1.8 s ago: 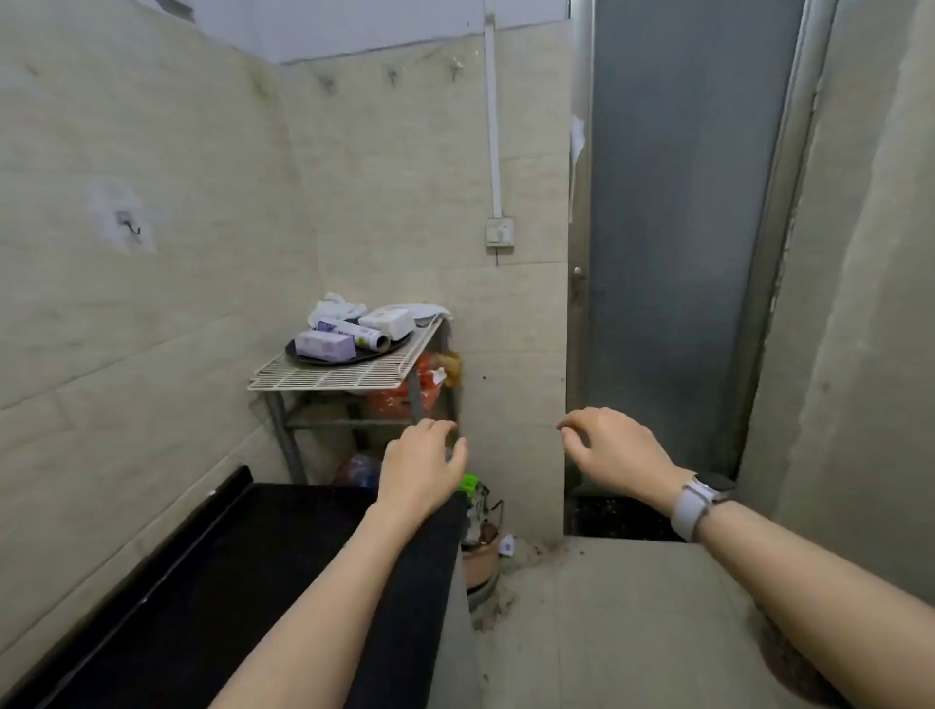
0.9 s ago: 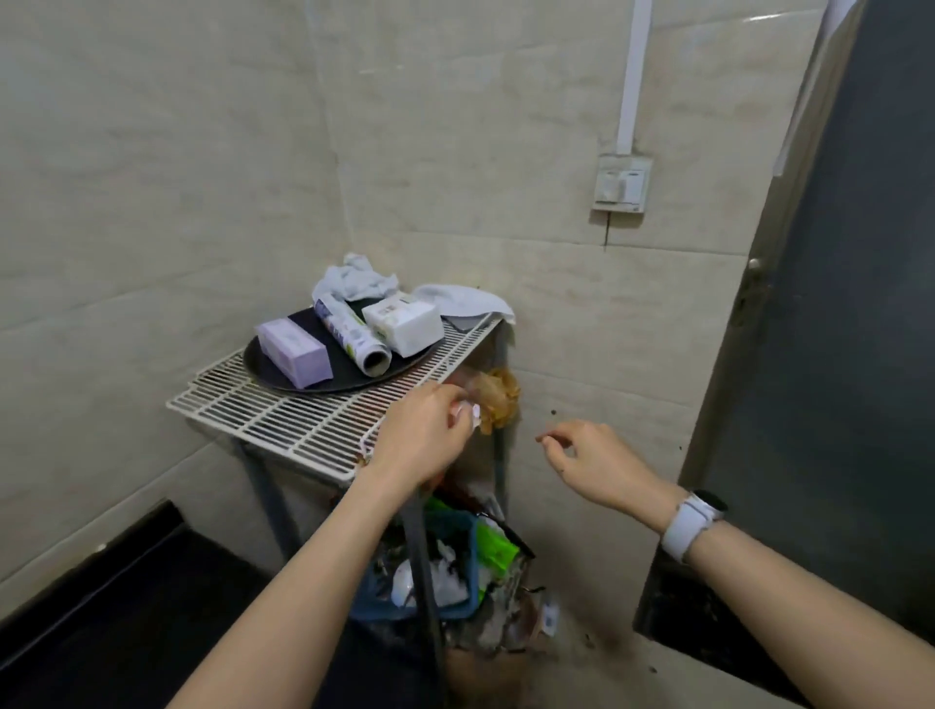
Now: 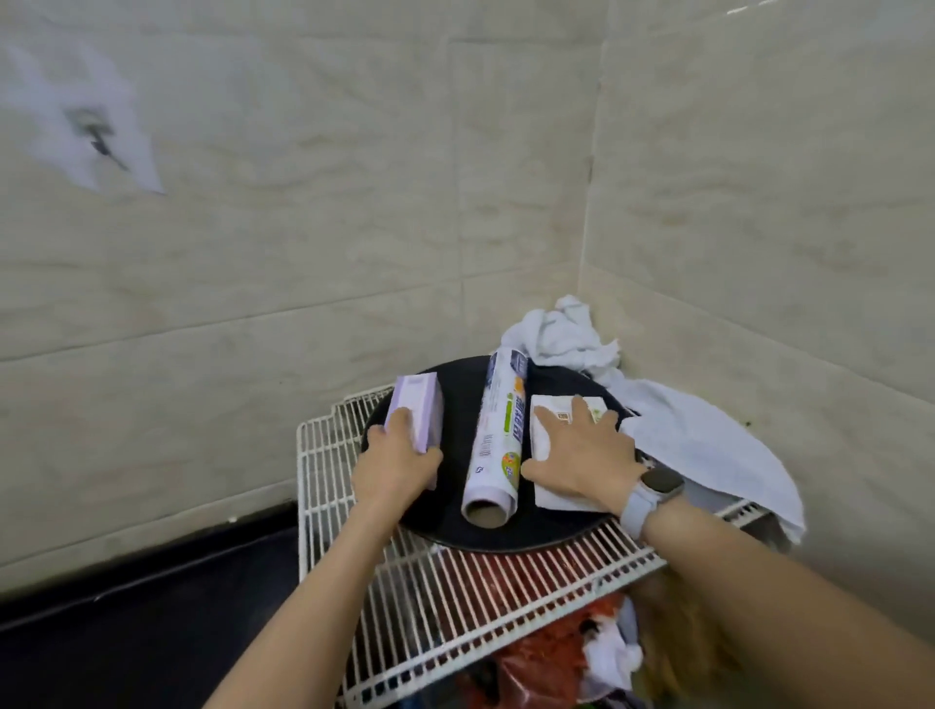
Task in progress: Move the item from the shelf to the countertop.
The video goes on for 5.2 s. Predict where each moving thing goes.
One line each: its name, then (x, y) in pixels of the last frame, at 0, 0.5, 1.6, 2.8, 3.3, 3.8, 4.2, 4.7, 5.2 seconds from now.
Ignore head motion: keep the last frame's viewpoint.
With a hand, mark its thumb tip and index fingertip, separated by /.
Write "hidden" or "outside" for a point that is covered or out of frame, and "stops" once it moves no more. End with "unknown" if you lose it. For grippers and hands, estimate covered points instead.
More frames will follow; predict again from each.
purple cardboard box: (416, 417) (299, 344) outside outside stops
full white tissue pack: (570, 446) (428, 364) (77, 702) (97, 701) stops
thick roll of cling film: (498, 434) (498, 434) hidden (504, 433) (212, 438) (182, 634) (166, 622) (163, 635) (182, 636)
printed paper wrapper: (498, 434) (498, 434) hidden (504, 433) (212, 438) (182, 634) (166, 622) (163, 635) (182, 636)
left hand: (430, 449)/(406, 416) (316, 382)/(267, 337) outside (403, 479)/(396, 450) (135, 521)/(138, 492) outside outside outside outside
right hand: (517, 460)/(539, 403) (435, 367)/(439, 322) outside (467, 452)/(510, 417) (180, 510)/(204, 418) outside/(194, 616) (182, 699)/(184, 613) outside/(204, 648) outside

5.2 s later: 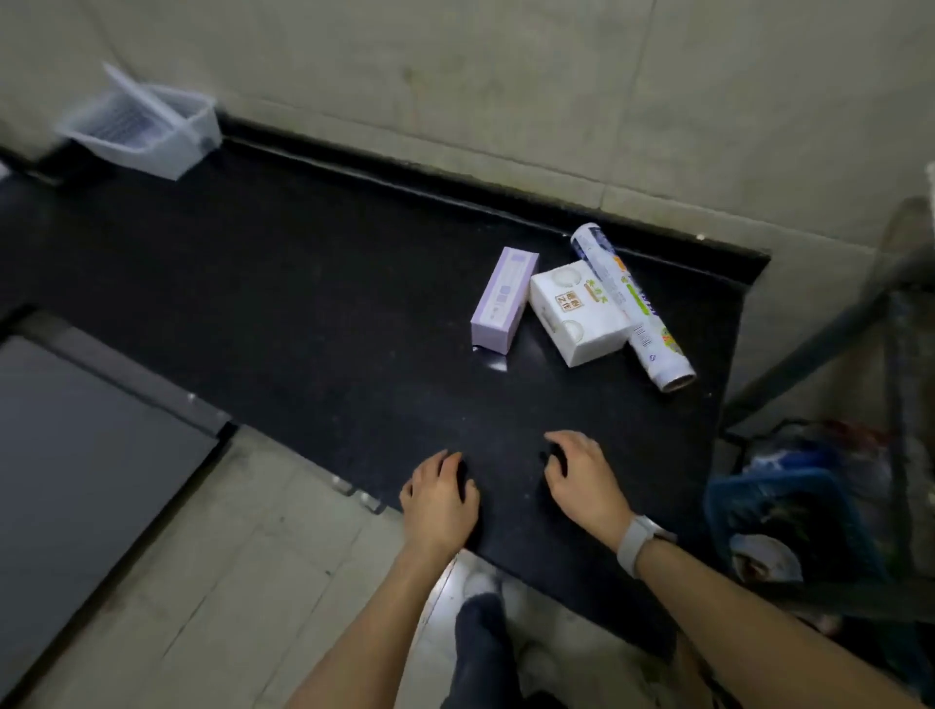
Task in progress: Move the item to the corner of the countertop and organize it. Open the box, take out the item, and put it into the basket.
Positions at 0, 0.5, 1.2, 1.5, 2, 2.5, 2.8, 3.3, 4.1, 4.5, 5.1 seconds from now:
purple cardboard box: (504, 300) (504, 300) (510, 282) (398, 272) (14, 318) outside outside outside outside outside (91, 173)
full white tissue pack: (579, 311) (579, 311) (571, 302) (466, 296) (115, 312) outside (14, 243) (6, 234) outside outside outside
left hand: (467, 476)/(456, 448) (378, 409)/(373, 390) (520, 320)/(510, 272) (394, 287)/(378, 255) (9, 335)/outside outside outside outside outside outside (78, 176)/(96, 146)
right hand: (551, 457)/(546, 431) (451, 395)/(448, 377) (557, 331)/(594, 290) (453, 309)/(493, 271) (95, 321)/(121, 277) outside outside/(11, 210) outside outside outside (77, 161)/(88, 140)

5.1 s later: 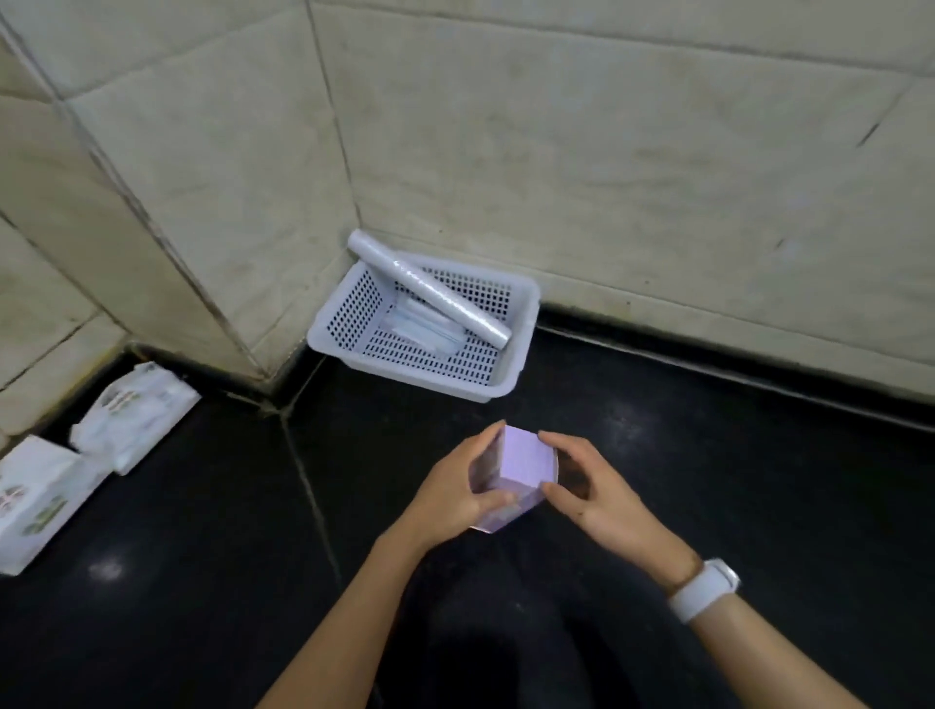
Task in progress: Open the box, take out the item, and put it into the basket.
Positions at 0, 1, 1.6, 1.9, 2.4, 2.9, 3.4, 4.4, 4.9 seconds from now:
purple cardboard box: (513, 475) (486, 467) (490, 477) (481, 468) (471, 441) (463, 443) (463, 442) (452, 457) (455, 454)
bundle of blue-striped zip bags: hidden hidden hidden hidden (477, 425) (467, 424) (473, 429) (468, 453) (474, 443)
left hand: (516, 494)/(507, 425) (486, 474)/(494, 415) (494, 505)/(500, 432) (484, 496)/(487, 433) (470, 472)/(463, 427) (463, 467)/(452, 411) (475, 472)/(459, 395) (476, 481)/(463, 422) (484, 473)/(467, 414)
right hand: (539, 481)/(533, 433) (512, 470)/(505, 427) (562, 452)/(556, 413) (551, 461)/(541, 417) (524, 452)/(522, 447) (502, 464)/(501, 457) (491, 461)/(495, 444) (467, 438)/(468, 438) (488, 439)/(491, 440)

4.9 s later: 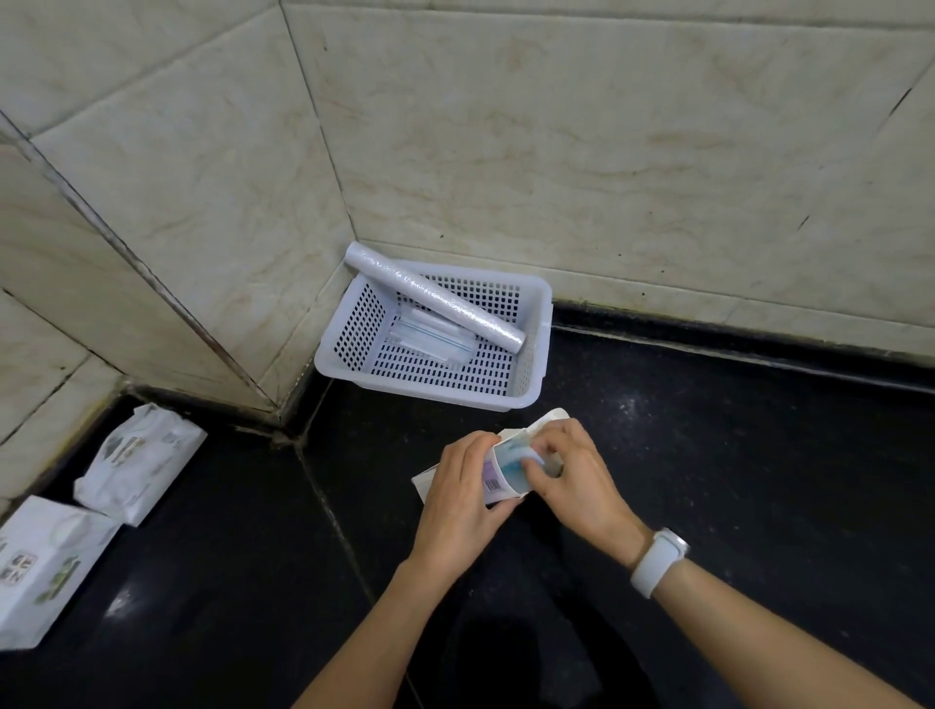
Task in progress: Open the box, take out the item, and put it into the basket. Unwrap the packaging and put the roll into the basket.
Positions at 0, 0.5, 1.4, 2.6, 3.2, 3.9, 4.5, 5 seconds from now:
purple cardboard box: (489, 475) (476, 473) (359, 505) (367, 507) stops
bundle of blue-striped zip bags: (514, 466) (539, 472) (546, 427) (402, 376) (411, 361) stops
left hand: (524, 494)/(500, 433) (514, 489)/(495, 418) (424, 497)/(410, 439) (374, 396)/(356, 367) (376, 389)/(361, 357) outside outside outside
right hand: (524, 457)/(528, 459) (573, 458)/(545, 454) (580, 433)/(582, 429) (429, 377)/(434, 376) (467, 357)/(459, 340) outside outside outside

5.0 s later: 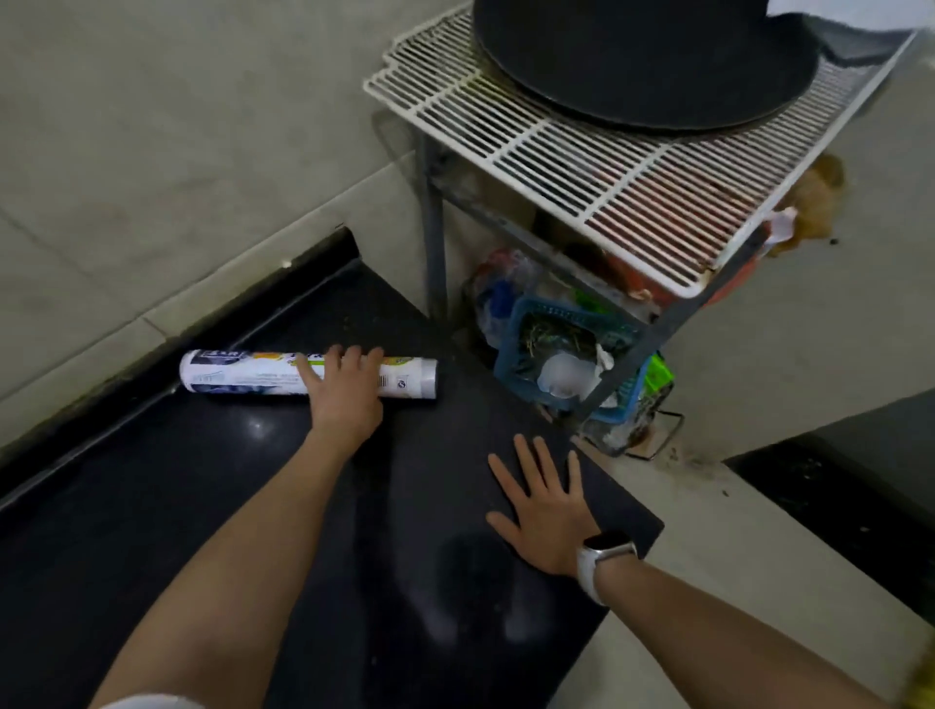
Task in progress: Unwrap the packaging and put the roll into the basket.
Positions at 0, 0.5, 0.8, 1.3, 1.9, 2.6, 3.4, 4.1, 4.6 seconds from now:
thick roll of cling film: (308, 374) (321, 485) outside outside hidden hidden hidden hidden hidden
printed paper wrapper: (308, 374) (318, 474) outside outside outside outside outside stops
left hand: (369, 401)/(375, 345) (380, 485)/(348, 423) outside unknown
right hand: (488, 506)/(493, 454) (488, 512)/(489, 452) (351, 697)/(318, 701) unknown

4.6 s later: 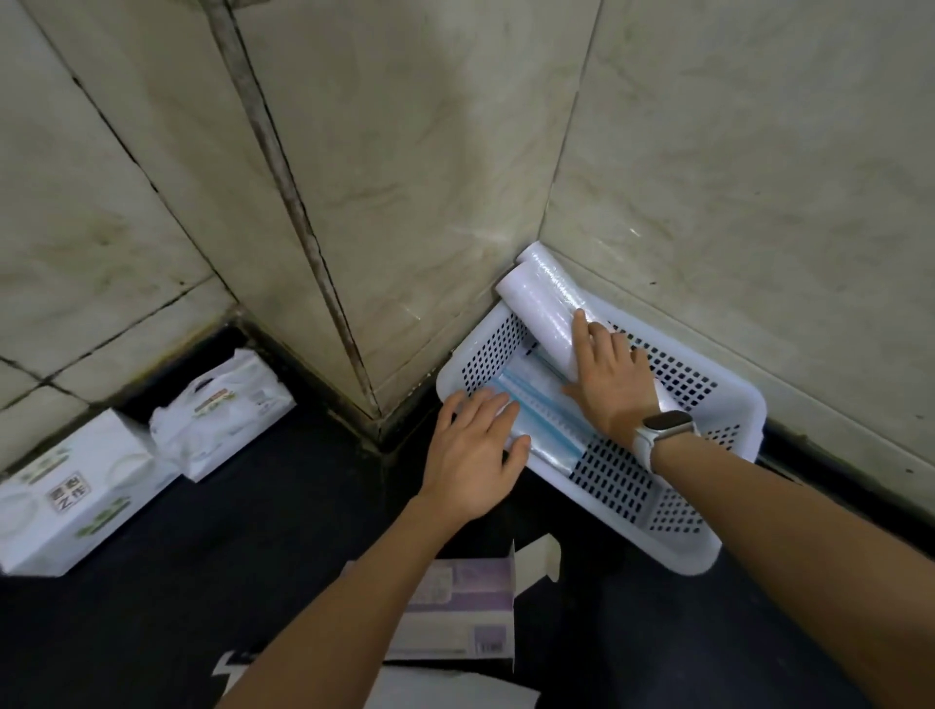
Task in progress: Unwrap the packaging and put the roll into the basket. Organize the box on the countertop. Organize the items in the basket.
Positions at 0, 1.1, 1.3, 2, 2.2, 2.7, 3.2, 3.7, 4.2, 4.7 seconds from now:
full white tissue pack: (80, 493) (100, 480) (105, 477) (125, 510) (142, 499) (128, 497) stops
crumpled opened tissue pack: (222, 412) (231, 408) (173, 378) (101, 456) (106, 446) (96, 451) (96, 451) (96, 451) (96, 451) hidden
left hand: (524, 436)/(513, 407) (60, 539)/outside (67, 535)/outside (24, 540)/outside (12, 529)/outside (192, 562)/(178, 510) (525, 432)/(517, 396) (524, 433)/(509, 411) (520, 413)/(532, 377) (535, 424)/(530, 407)
right hand: (558, 382)/(582, 308) (202, 418)/(213, 402) (124, 400)/(135, 390) (95, 470)/(89, 425) (105, 461)/(128, 407) (322, 486)/(286, 475) (661, 478)/(634, 458) (564, 435)/(557, 386) (574, 450)/(544, 428) (587, 415)/(602, 383)

